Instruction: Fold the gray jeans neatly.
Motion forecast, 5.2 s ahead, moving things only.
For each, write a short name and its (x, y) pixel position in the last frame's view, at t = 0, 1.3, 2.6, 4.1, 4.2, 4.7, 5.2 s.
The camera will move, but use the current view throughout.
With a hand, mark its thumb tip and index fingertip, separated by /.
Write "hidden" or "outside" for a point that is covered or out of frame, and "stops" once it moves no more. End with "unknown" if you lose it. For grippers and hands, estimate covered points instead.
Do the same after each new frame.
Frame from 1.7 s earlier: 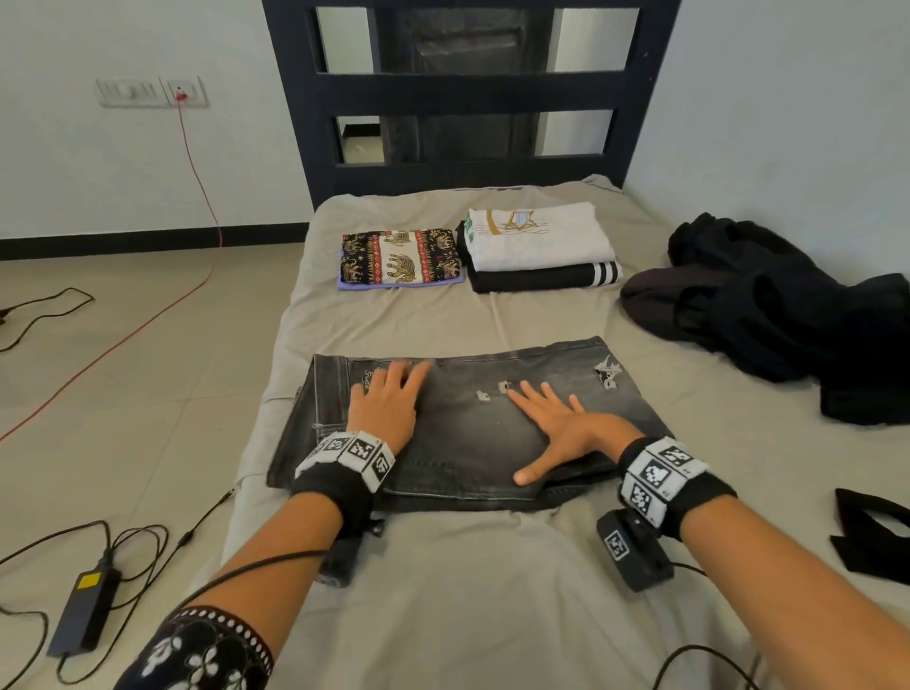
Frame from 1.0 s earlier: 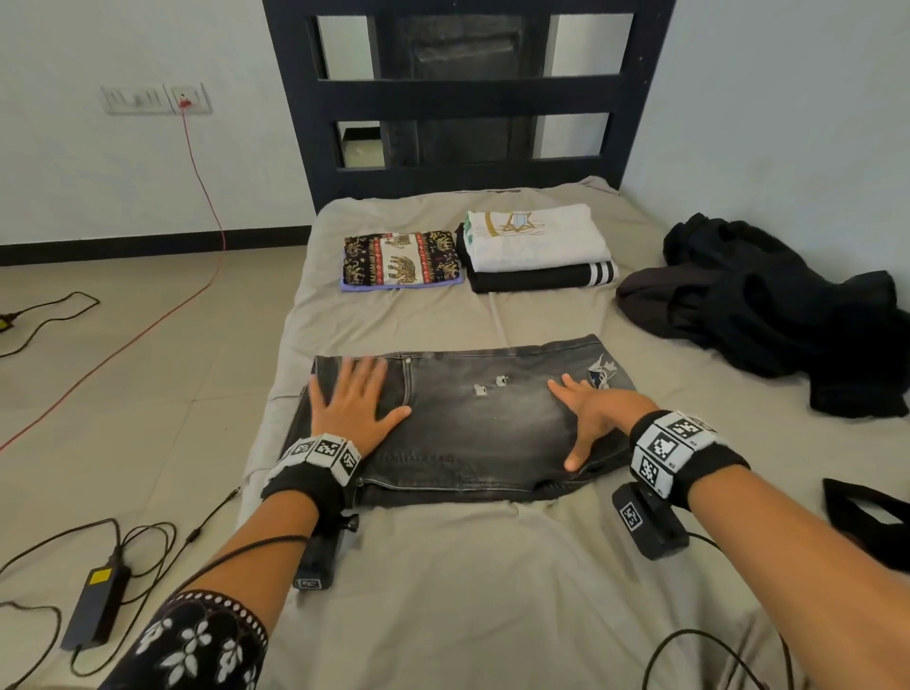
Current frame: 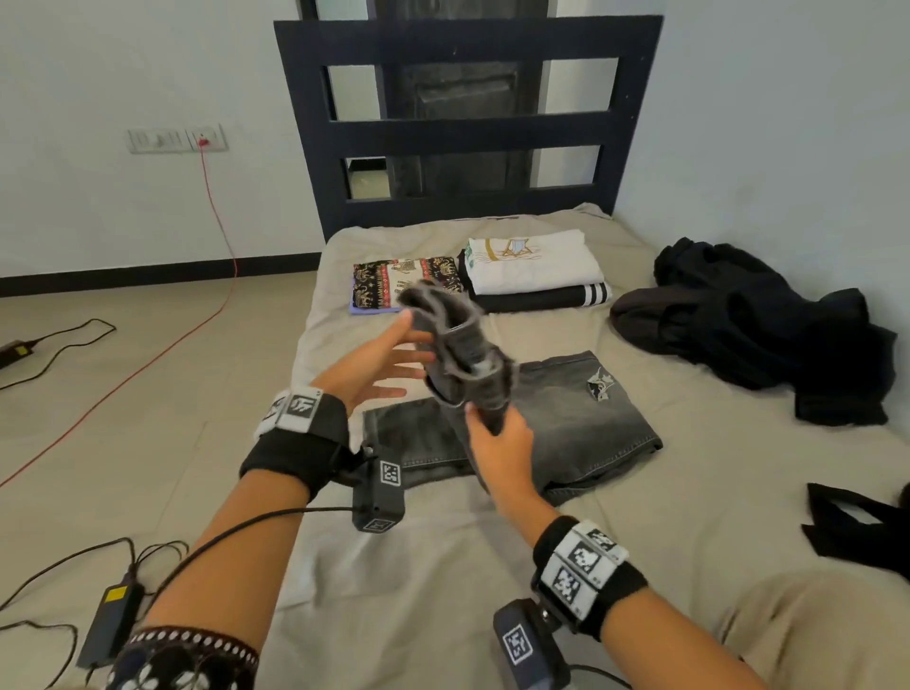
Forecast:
gray jeans: (505, 413) (474, 423) (488, 446) (381, 443) (381, 423) (367, 435) (365, 454)
left hand: (411, 313)/(433, 343) (276, 384)/(279, 396) (435, 431)/(431, 422) (328, 380)/(372, 427) (313, 373)/(356, 418) (302, 431)/(296, 434) (314, 457)/(287, 431)
right hand: (470, 410)/(475, 407) (459, 517)/(451, 435) (581, 390)/(590, 385) (403, 389)/(389, 368) (356, 446)/(340, 424) (420, 530)/(368, 467) (401, 517)/(366, 480)

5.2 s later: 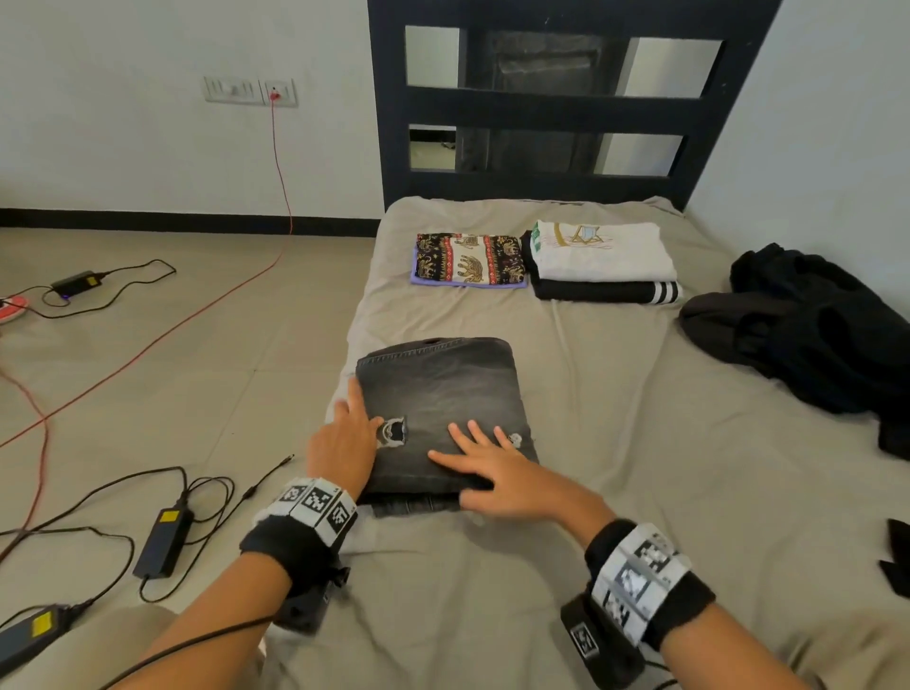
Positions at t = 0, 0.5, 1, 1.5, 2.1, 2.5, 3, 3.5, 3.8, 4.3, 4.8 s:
left hand: (380, 418)/(355, 389) (406, 513)/(394, 400) (376, 358)/(377, 349) (384, 366)/(371, 371) (379, 381)/(366, 370) (422, 483)/(389, 455) (371, 478)/(364, 459) (419, 446)/(397, 416) (412, 473)/(392, 368) (417, 423)/(374, 380) (396, 383)/(400, 405)
right hand: (463, 488)/(430, 447) (498, 499)/(465, 386) (517, 348)/(503, 342) (501, 350)/(500, 353) (508, 352)/(508, 355) (508, 488)/(550, 458) (563, 549)/(573, 511) (516, 448)/(527, 399) (497, 481)/(452, 369) (480, 475)/(468, 379) (487, 407)/(499, 391)

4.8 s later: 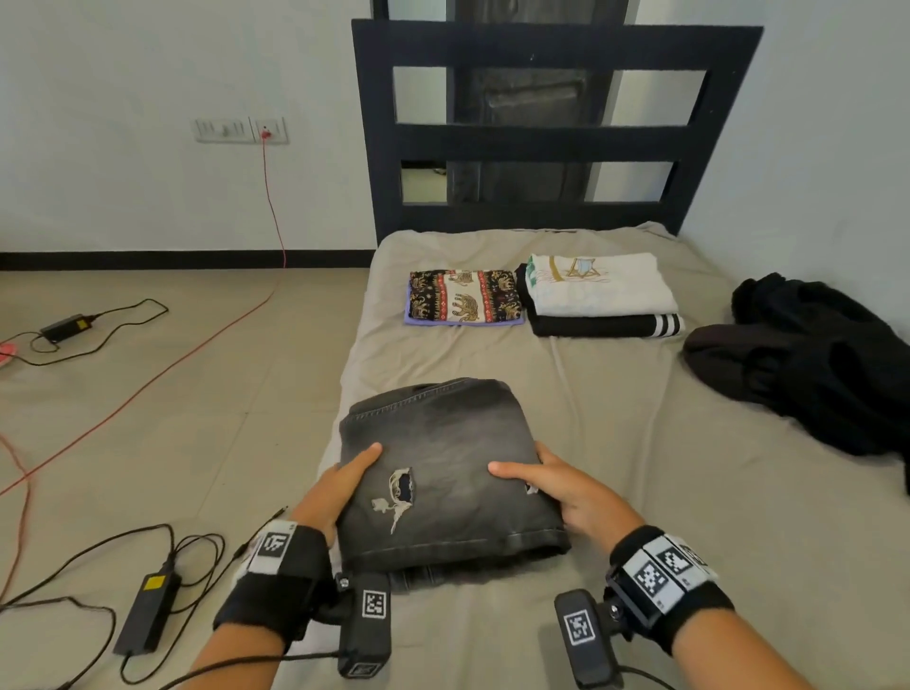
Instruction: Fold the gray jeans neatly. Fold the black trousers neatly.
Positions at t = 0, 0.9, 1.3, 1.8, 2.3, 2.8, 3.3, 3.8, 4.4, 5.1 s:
gray jeans: (445, 474) (456, 279) (462, 287) stops
black trousers: outside outside outside outside outside outside outside outside (666, 433) (585, 396)
left hand: (389, 446)/(394, 467) (420, 268)/(403, 258) (445, 299)/(433, 276) (510, 302)/(497, 302) (794, 374)/(762, 354) outside outside outside (597, 220)/(572, 232) (565, 51)/(585, 30)
right hand: (487, 469)/(500, 446) (482, 271)/(504, 263) (454, 308)/(467, 282) (593, 312)/(597, 288) outside outside outside outside (816, 202)/(766, 197) (656, 457)/(614, 402)

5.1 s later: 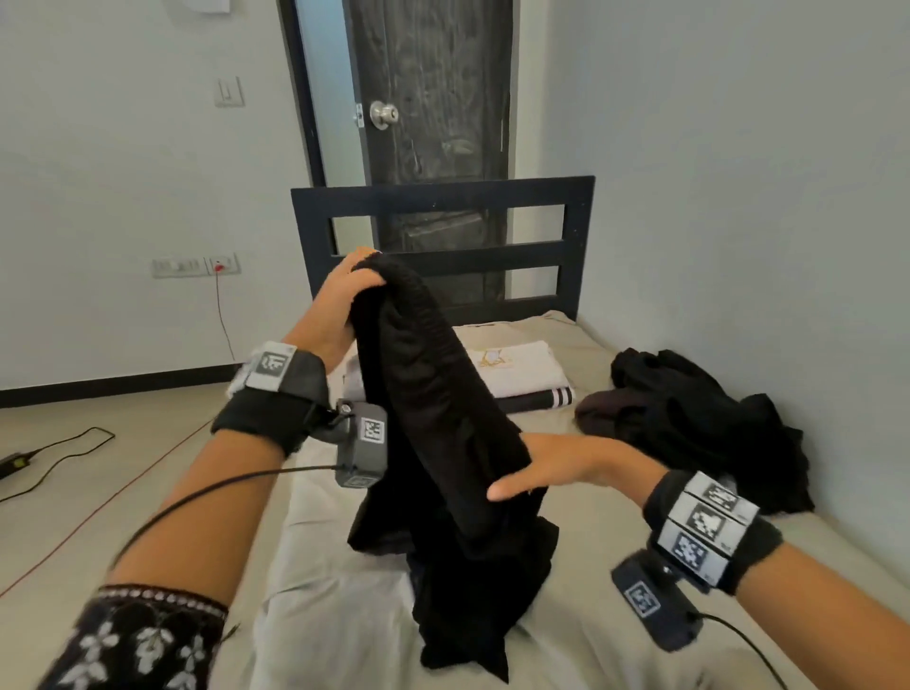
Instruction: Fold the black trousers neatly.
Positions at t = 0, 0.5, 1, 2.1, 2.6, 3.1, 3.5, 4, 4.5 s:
black trousers: (455, 462) (448, 435) (465, 364) (516, 137) (501, 247) (459, 334) (477, 330) (458, 357) (374, 313)
left hand: (390, 278)/(394, 273) (372, 302)/(329, 307) (370, 158)/(353, 162) outside outside outside (418, 23)/outside outside outside
right hand: (488, 496)/(472, 464) (553, 295)/(567, 273) (599, 55)/(614, 43) unknown

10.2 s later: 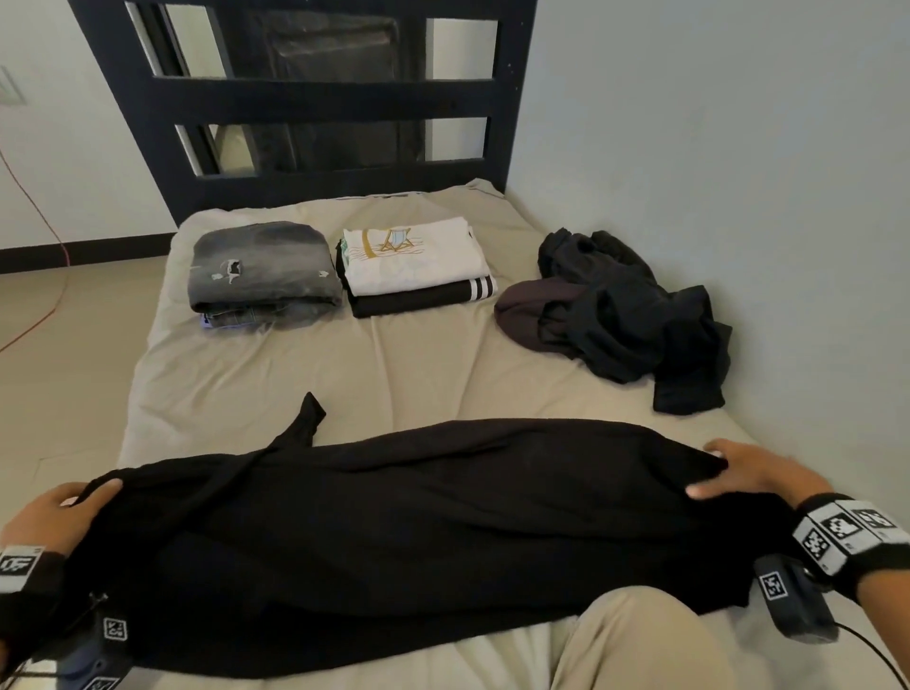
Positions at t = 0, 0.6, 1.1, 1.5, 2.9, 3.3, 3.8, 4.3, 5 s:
black trousers: (412, 534) (464, 527) (512, 516) (518, 516) (535, 522) (525, 511) stops
right hand: (680, 500)/(698, 458) (772, 471)/(810, 476) (771, 408)/(781, 399) (795, 493)/(811, 520) (860, 467)/(869, 482) (762, 462)/(774, 477) (811, 426)/(807, 447) (775, 481)/(778, 491) (741, 422)/(772, 418)

